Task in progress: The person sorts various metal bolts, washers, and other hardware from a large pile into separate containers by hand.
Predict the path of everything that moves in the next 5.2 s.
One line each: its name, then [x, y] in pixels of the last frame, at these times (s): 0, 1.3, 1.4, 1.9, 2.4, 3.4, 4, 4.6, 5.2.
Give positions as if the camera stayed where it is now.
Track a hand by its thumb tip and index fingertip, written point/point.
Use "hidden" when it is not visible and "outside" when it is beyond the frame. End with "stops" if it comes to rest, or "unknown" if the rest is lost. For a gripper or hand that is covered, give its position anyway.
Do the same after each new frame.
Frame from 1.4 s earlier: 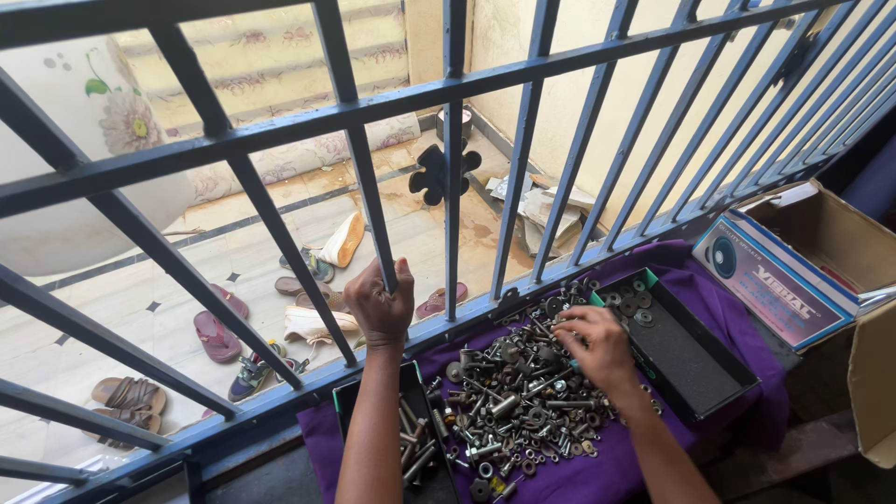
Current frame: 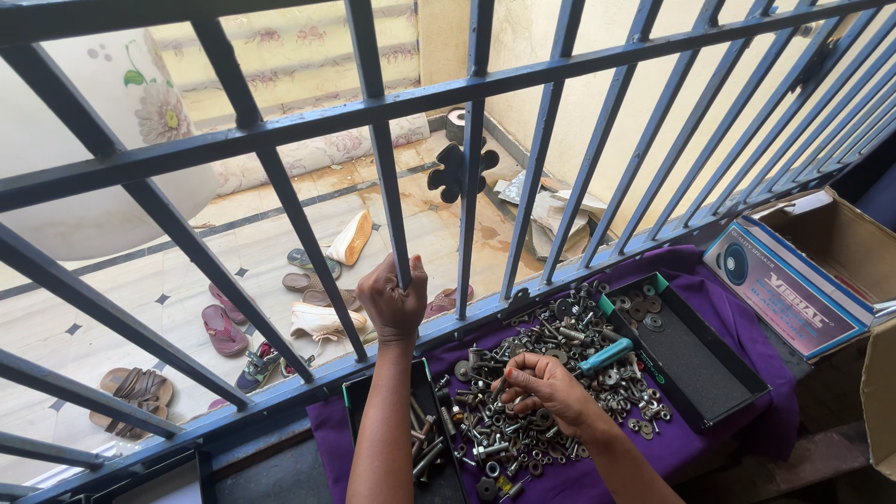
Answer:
black box tray with long bolts: [412, 440] [412, 440] [412, 440] [412, 440] [353, 468] [417, 456] stops
silver hex bolt: [491, 449] [491, 446] [482, 427] hidden hidden hidden hidden hidden hidden
left hand: [414, 258]/[410, 280] [417, 257]/[412, 276] [418, 257]/[413, 276] [418, 256]/[414, 276] [421, 256]/[415, 273] [419, 255]/[415, 268] [406, 245]/[400, 274] [418, 289]/[408, 317] [418, 270]/[411, 293]
right hand: [509, 369]/[507, 378] [485, 453]/[478, 433] [485, 434]/[486, 420] [481, 398]/[479, 387] [432, 485]/[419, 452] [445, 468]/[433, 471] [590, 388]/[582, 377] [573, 422]/[567, 412] [595, 349]/[584, 343]

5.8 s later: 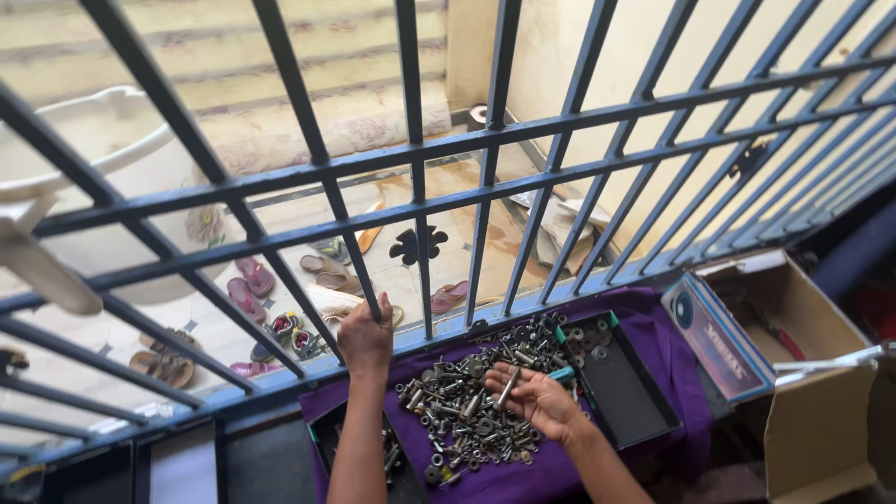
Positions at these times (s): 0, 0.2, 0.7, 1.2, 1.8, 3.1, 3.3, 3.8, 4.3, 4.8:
long silver bolt: [508, 386] [523, 390] [477, 397] [403, 419] hidden hidden hidden hidden hidden hidden
slim steel bolt: hidden hidden hidden hidden hidden hidden hidden [469, 374] [401, 455] [404, 459]
left hand: [384, 293]/[380, 311] [389, 298]/[379, 307] [397, 302]/[383, 306] [394, 300]/[385, 314] [390, 304]/[392, 328] [348, 361]/[343, 338] [352, 359]/[344, 339] [354, 365]/[346, 340] stops
right hand: [514, 389]/[496, 366] [529, 396]/[507, 370] [483, 392]/[468, 387] [407, 421]/[406, 411] [457, 372]/[451, 363] [495, 334]/[501, 329] [498, 335]/[504, 329] [480, 366]/[470, 366] [415, 445]/[406, 440] [414, 450]/[407, 441]

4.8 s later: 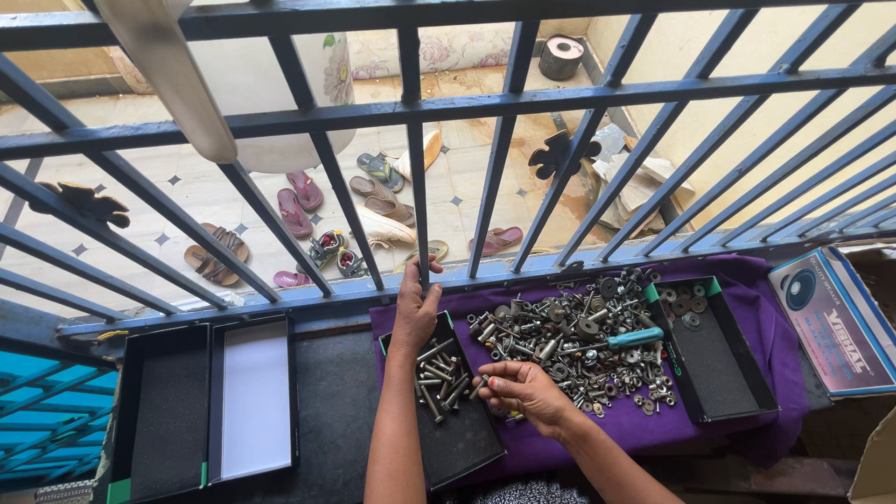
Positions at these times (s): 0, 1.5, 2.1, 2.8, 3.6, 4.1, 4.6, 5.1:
short thick silver bolt: hidden hidden hidden hidden [550, 349] [524, 359] hidden hidden
right hand: [491, 380]/[481, 371] [548, 347]/[531, 346] [554, 321]/[546, 319] [540, 342]/[539, 335] [530, 350]/[534, 338] [530, 353]/[517, 341] [546, 347]/[514, 331] [517, 325]/[508, 320]

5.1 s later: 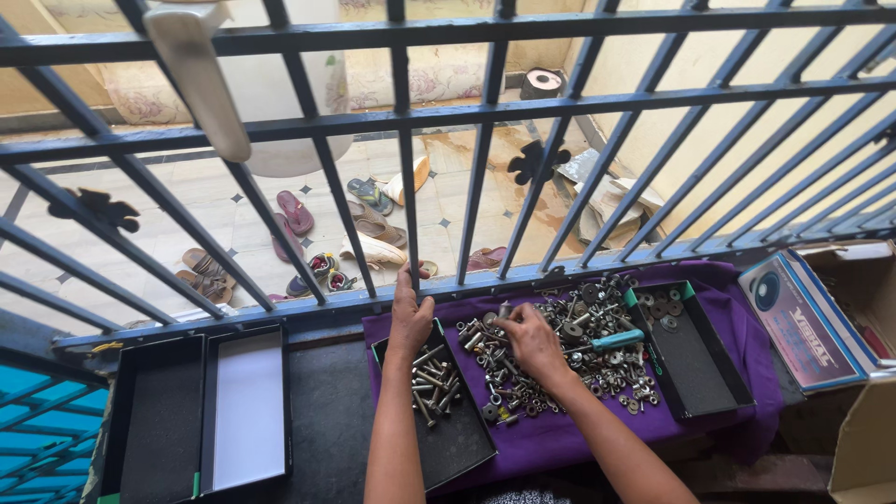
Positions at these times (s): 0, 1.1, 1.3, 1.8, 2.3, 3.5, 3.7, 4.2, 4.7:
right hand: [505, 329]/[496, 325] [494, 351]/[494, 350] [500, 353]/[503, 342] [501, 378]/[491, 355] [520, 334]/[520, 322] [543, 335]/[534, 320] [544, 338]/[538, 325] [487, 372]/[466, 348] [509, 379]/[477, 328]

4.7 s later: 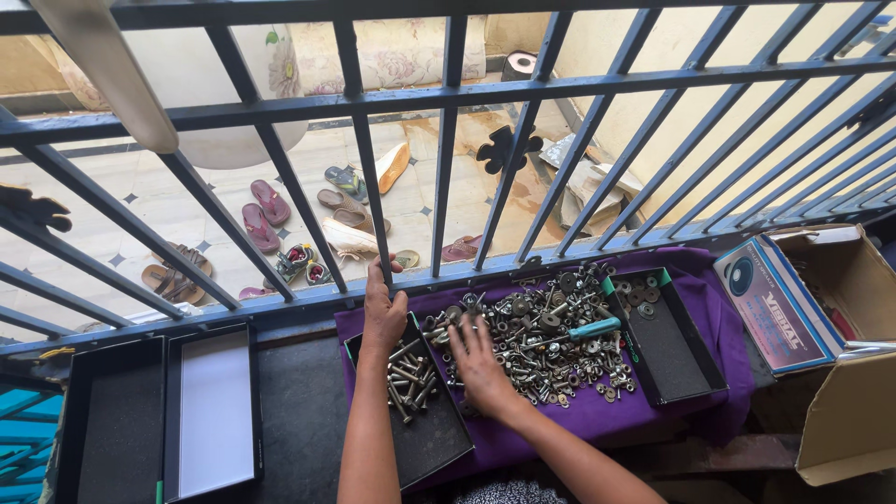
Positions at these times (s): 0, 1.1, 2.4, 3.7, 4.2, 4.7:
right hand: [486, 372]/[454, 321] [479, 379]/[457, 361] [479, 352]/[488, 343] [526, 328]/[518, 309] [505, 358]/[487, 361] [495, 357]/[500, 353]

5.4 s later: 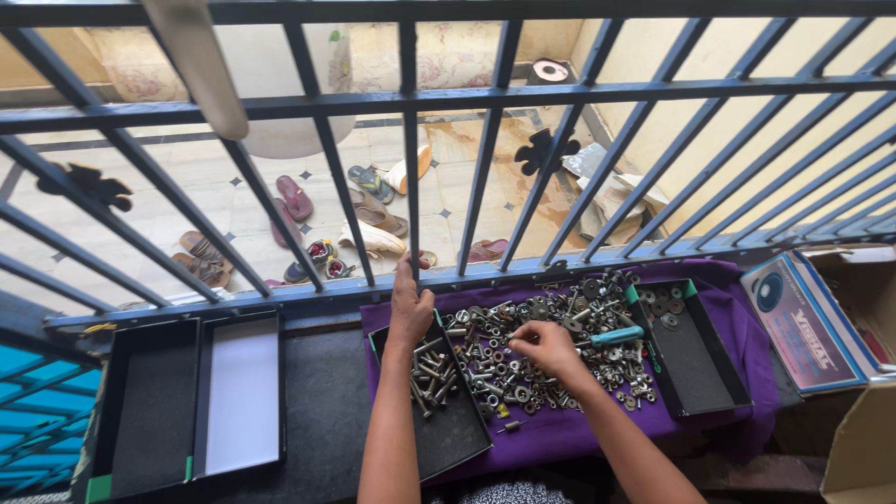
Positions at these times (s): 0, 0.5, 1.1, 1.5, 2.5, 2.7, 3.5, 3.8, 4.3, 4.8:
right hand: [513, 344]/[515, 339] [482, 359]/[462, 350] [531, 353]/[525, 332] [538, 333]/[543, 306] [488, 354]/[496, 314] [484, 375]/[459, 350] [515, 334]/[523, 324] [516, 338]/[521, 332] [519, 345]/[516, 329] [537, 316]/[543, 313]

